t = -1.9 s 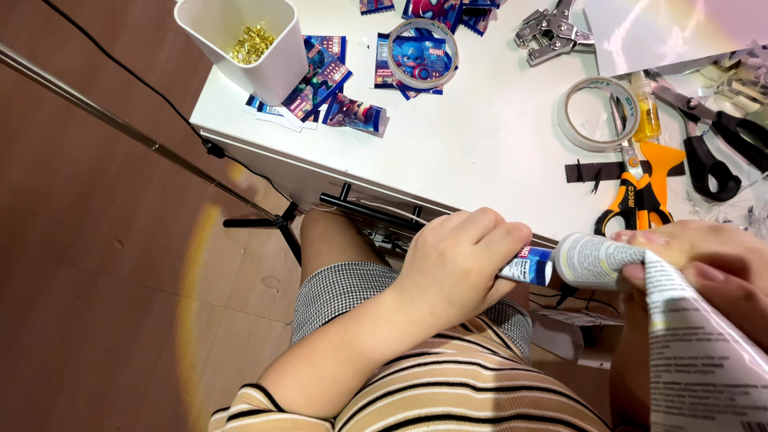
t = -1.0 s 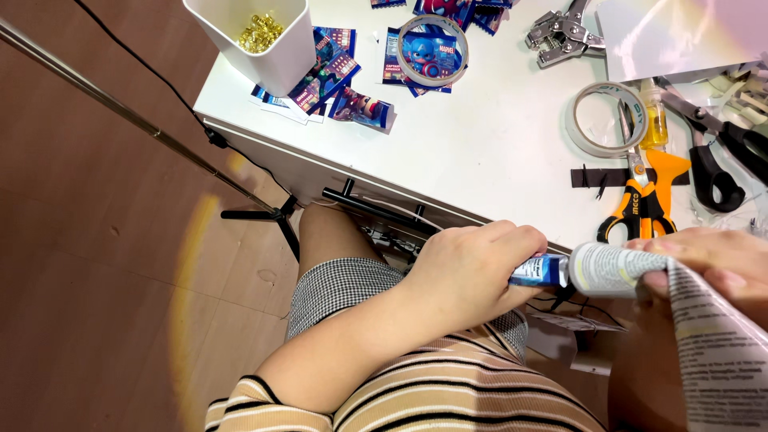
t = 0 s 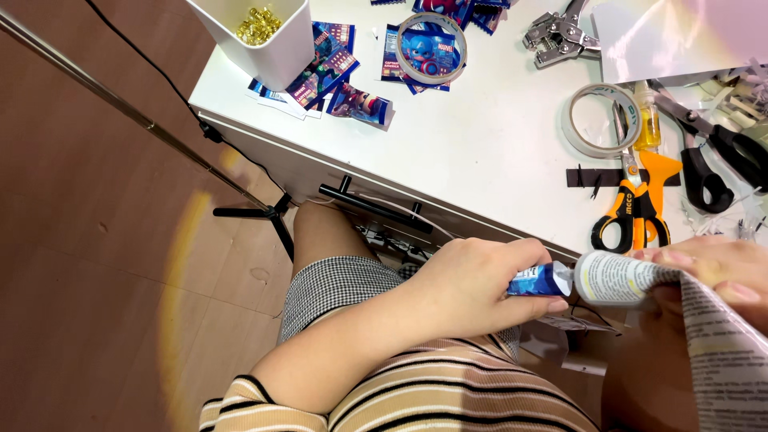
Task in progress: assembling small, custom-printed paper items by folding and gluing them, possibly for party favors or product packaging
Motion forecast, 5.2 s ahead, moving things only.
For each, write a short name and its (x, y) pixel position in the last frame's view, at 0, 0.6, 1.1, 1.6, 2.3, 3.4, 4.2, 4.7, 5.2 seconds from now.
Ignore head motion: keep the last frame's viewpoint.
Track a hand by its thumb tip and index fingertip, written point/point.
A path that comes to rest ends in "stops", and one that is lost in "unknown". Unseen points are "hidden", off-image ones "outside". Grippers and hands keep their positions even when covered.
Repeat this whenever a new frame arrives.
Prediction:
E7000 glue tube: (672, 283) (656, 301) (684, 311) (696, 307) (708, 321) (725, 298) (708, 274) (703, 269) (694, 267)
blue Marvel printed paper packet: (536, 281) (537, 287) (541, 292) (558, 292) (572, 272) (582, 264) (575, 251) (572, 255) (566, 257)
left hand: (559, 308)/(534, 279) (564, 323)/(532, 293) (566, 329)/(547, 286) (550, 320)/(561, 271) (549, 243)/(556, 238) (537, 239)/(555, 233) (562, 262)/(556, 231) (570, 275)/(561, 236) (571, 283)/(559, 243)
right hand: (729, 299)/(715, 291) (638, 309)/(669, 293) (690, 304)/(646, 300) (725, 331)/(702, 317) (764, 362)/(719, 312) outside/(718, 304) (741, 299)/(710, 282) outside/(752, 204) (684, 259)/(704, 279)

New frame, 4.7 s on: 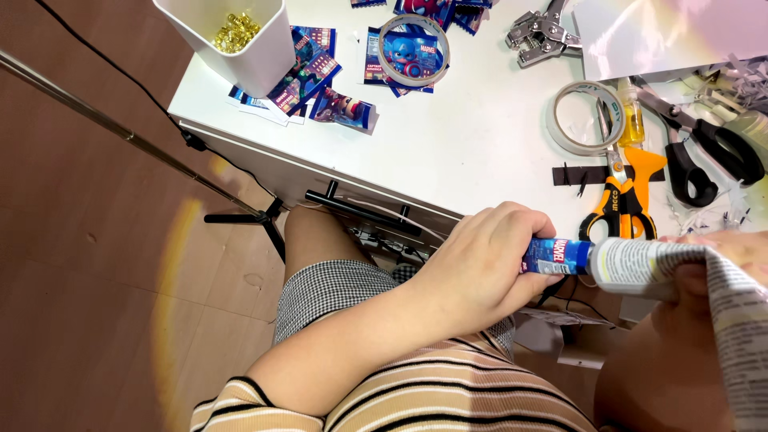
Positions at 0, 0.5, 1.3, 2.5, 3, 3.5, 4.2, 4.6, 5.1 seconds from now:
E7000 glue tube: (690, 262) (681, 259) (682, 268) (670, 302) (721, 353) (733, 319) (718, 269) (710, 259) (703, 250)
blue Marvel printed paper packet: (554, 256) (550, 257) (563, 283) (565, 263) (592, 272) (582, 261) (584, 250) (570, 251) (571, 263)
left hand: (553, 275)/(544, 237) (554, 284)/(543, 243) (558, 315)/(565, 279) (580, 296)/(572, 245) (574, 252)/(574, 252) (556, 237)/(560, 242) (551, 232)/(562, 226) (559, 259)/(553, 232) (571, 293)/(576, 250)
right hand: (757, 192)/(735, 196) (671, 252)/(691, 271) (666, 273)/(677, 264) (667, 320)/(661, 298) outside/(731, 327) outside/(734, 306) (745, 268)/(719, 263) unknown

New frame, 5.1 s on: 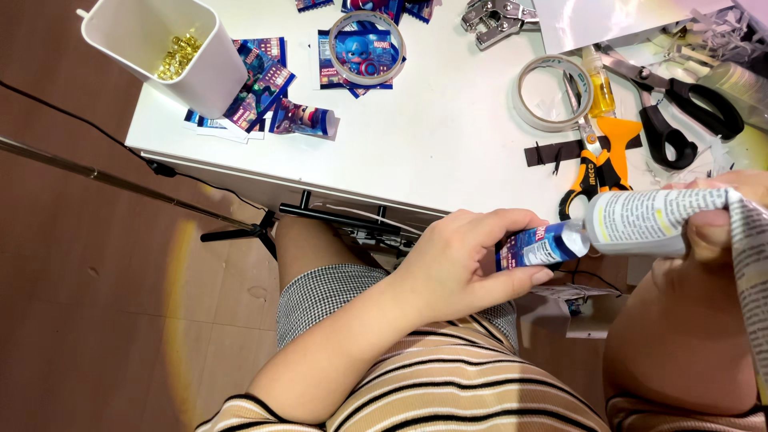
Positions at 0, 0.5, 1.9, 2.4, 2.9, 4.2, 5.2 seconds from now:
E7000 glue tube: (690, 210) (692, 227) (706, 242) (700, 219) (744, 216) (653, 89) (666, 125)
blue Marvel printed paper packet: (540, 246) (544, 247) (556, 240) (542, 234) (496, 211) (337, 170) (434, 131)
left hand: (542, 277)/(544, 232) (546, 281)/(551, 225) (530, 221)/(533, 225) (544, 252)/(522, 216) (503, 232)/(483, 198) (320, 166)/(359, 159) (433, 153)/(428, 109)
right hand: (690, 209)/(681, 200) (658, 254)/(726, 236) (747, 239)/(715, 227) (746, 225)/(713, 207) (684, 229)/(756, 180) (653, 95)/(684, 95) (460, 125)/(465, 108)

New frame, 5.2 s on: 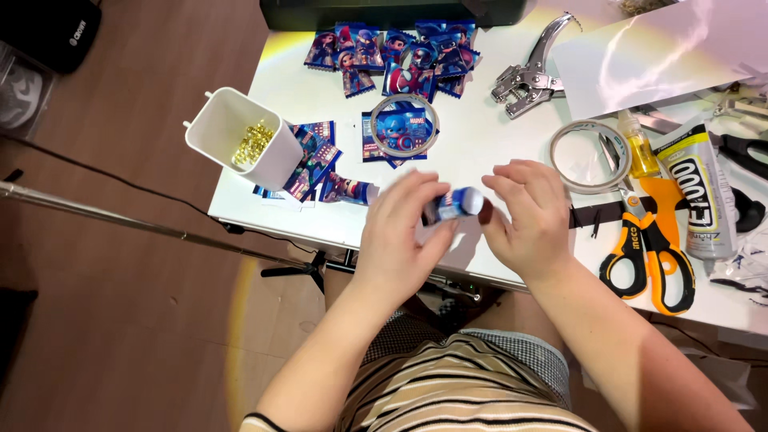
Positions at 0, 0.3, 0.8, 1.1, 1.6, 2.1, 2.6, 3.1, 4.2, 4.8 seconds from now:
blue Marvel printed paper packet: (452, 205) (484, 145) (497, 141) (495, 131) (486, 73) (529, 59) (518, 47) stops
blue Marvel printed paper packet: (348, 190) (348, 190) (348, 190) (348, 190) (348, 190) (348, 190) (348, 190) (355, 193) (514, 82) (498, 67)
left hand: (455, 221)/(448, 185) (471, 159)/(488, 127) (489, 127)/(497, 124) (479, 135)/(492, 114) (467, 84)/(494, 49) (506, 60)/(533, 47) (438, 78)/(473, 53) (347, 209)/(360, 176) (498, 62)/(511, 72) (442, 33)/(458, 26)
right hand: (480, 195)/(485, 179) (532, 167)/(550, 141) (516, 169)/(539, 139) (513, 169)/(536, 139) (511, 171)/(523, 146) (505, 178)/(514, 153) (504, 174)/(516, 152) (499, 177)/(513, 150) (502, 173)/(509, 149) (496, 177)/(504, 154)

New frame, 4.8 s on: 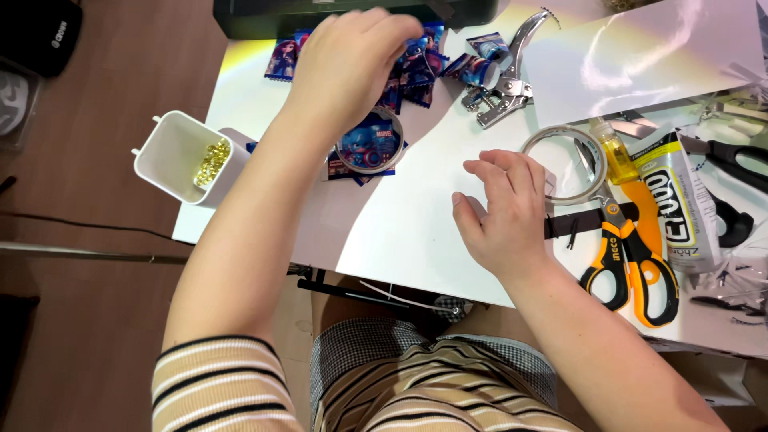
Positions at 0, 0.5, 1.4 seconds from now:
left hand: (395, 42)/(412, 33) (360, 193)/(361, 173) (243, 271)/(271, 283)
right hand: (461, 193)/(468, 169) (462, 191)/(468, 171) (457, 194)/(454, 186)

